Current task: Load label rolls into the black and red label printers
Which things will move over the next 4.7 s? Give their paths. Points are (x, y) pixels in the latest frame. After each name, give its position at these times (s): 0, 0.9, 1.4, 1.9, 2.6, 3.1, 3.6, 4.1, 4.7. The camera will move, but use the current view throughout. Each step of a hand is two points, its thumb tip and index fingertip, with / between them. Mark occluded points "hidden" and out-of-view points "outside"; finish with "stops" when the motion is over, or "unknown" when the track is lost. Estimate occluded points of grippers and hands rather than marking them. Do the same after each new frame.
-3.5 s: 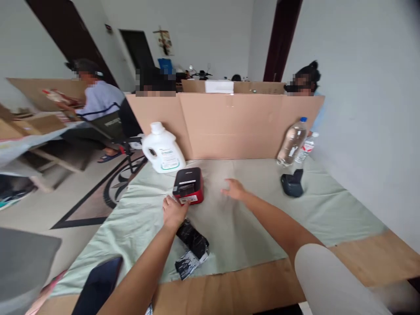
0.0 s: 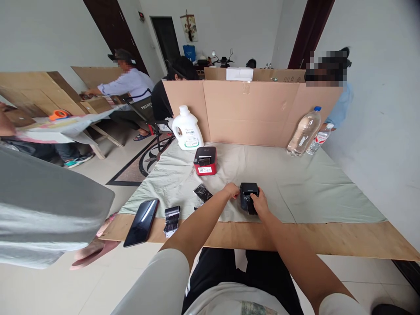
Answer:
small black label printer: (249, 198) (251, 195) (250, 193) (250, 193) (251, 194) (248, 193) (248, 193) (252, 192) (254, 189)
label roll with black strip: (203, 192) (203, 192) (203, 192) (203, 192) (203, 192) (203, 192) (206, 196) (224, 196) (250, 194)
label roll with long black strip: hidden (253, 193) (254, 197) (254, 196) (256, 196) (181, 216) (190, 213) stops
left hand: (240, 194)/(240, 194) (251, 190)/(251, 188) (251, 192)/(250, 187) (249, 192)/(251, 189) (247, 186)/(250, 179) (186, 208)/(189, 200) (200, 192)/(197, 189) (224, 191)/(223, 189) (249, 190)/(251, 185)
right hand: (252, 192)/(254, 185) (262, 193)/(258, 188) (263, 193)/(258, 188) (262, 193)/(257, 188) (262, 193)/(257, 189) (261, 193)/(257, 189) (260, 194)/(257, 189) (254, 196)/(252, 186) (252, 203)/(250, 199)

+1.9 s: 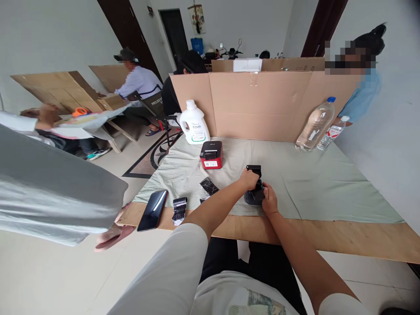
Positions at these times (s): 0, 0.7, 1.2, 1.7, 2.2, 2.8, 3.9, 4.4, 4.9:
label roll with black strip: (209, 186) (209, 186) (209, 186) (209, 189) (231, 188) (258, 188) (257, 187) hidden hidden
label roll with long black strip: (258, 190) (260, 190) (187, 205) (195, 203) stops
left hand: (254, 187)/(256, 183) (252, 180)/(255, 173) (192, 199)/(195, 192) (206, 185)/(203, 182) (228, 184)/(228, 182) (254, 184)/(256, 180) (249, 168)/(251, 163) (251, 191)/(254, 184) (254, 208)/(254, 187)
right hand: (267, 188)/(262, 183) (267, 188)/(262, 183) (266, 188)/(262, 184) (265, 188)/(262, 184) (258, 189)/(256, 180) (256, 197)/(255, 193) (259, 193)/(258, 192) (258, 197)/(261, 186) (255, 203)/(256, 186)

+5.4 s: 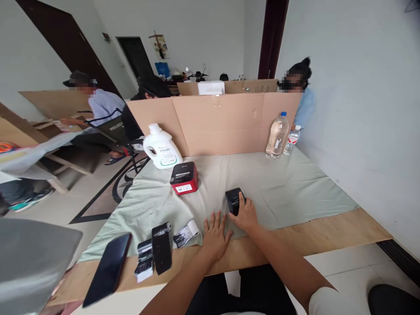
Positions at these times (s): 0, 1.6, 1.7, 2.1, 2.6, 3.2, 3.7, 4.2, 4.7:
red and black label printer: (184, 179) (215, 181) (221, 183) (232, 198) (234, 205) (233, 205) (233, 200) stops
small black label printer: (234, 201) (273, 171) stops
label roll with dark strip: hidden hidden hidden hidden hidden hidden (232, 202) (233, 203) (219, 214)
left hand: (229, 230)/(226, 214) (205, 179)/(206, 176) unknown
right hand: (231, 211)/(240, 192) (224, 185)/(222, 178) (231, 189)/(229, 180) (244, 214)/(244, 198) (248, 219)/(248, 206) (238, 222)/(235, 214) (237, 224)/(239, 209) (241, 223)/(246, 206) (242, 222)/(245, 206)

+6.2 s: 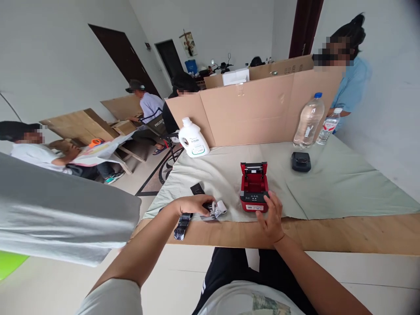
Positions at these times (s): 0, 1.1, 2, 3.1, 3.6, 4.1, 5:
red and black label printer: (254, 188) (255, 185) (254, 189) (255, 191) (234, 162) (210, 166) (211, 167)
label roll with long black strip: (206, 207) (253, 190) (251, 193) hidden hidden hidden hidden
left hand: (209, 216)/(215, 208) (255, 189)/(256, 187) (251, 169)/(252, 164) (251, 208)/(247, 184) (232, 171)/(226, 156) (206, 170)/(201, 162) (268, 224)/(274, 211)
right hand: (258, 211)/(263, 196) (253, 203)/(252, 196) (252, 203)/(253, 199) (260, 207)/(264, 185) unknown

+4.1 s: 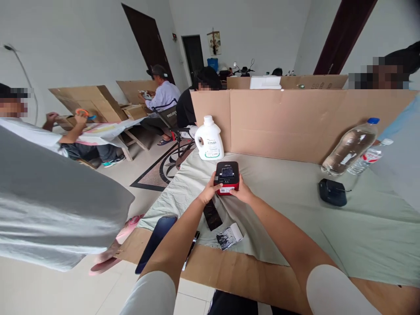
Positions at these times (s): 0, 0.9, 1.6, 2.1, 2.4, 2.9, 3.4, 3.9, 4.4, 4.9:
small black label printer: (333, 192) (328, 193) (285, 227) (285, 229) (285, 230) (287, 230) (285, 229) (288, 226) stops
label roll with black strip: hidden hidden hidden hidden hidden hidden hidden (293, 226) (293, 228) (266, 240)
left hand: (223, 183)/(217, 170) (300, 275)/(306, 256) (271, 249)/(277, 246) (273, 222)/(272, 222) (275, 224)/(272, 223) (274, 225)/(272, 213) (273, 224)/(274, 220) (288, 221)/(288, 218) (289, 224)/(288, 218) (263, 226)/(265, 221)

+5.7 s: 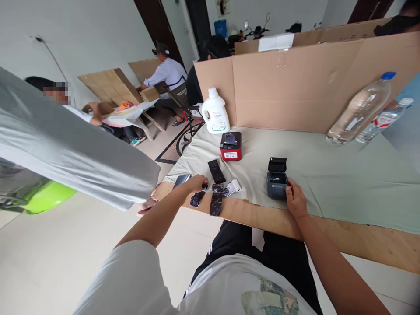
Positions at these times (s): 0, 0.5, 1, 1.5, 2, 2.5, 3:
label roll with black and white strip: (199, 195) (266, 187) (280, 183) (281, 182) (282, 189) hidden hidden
left hand: (200, 189)/(207, 186) (263, 179)/(267, 174) (278, 178)/(282, 173) (280, 174)/(280, 172) (274, 177)/(279, 173) (270, 200)/(279, 180) (270, 200)/(266, 180)
right hand: (288, 188)/(287, 180) (283, 188)/(287, 181) (285, 192)/(280, 185) (285, 191)/(281, 183) (279, 192)/(281, 184) (272, 196)/(283, 178) (273, 196)/(285, 177)

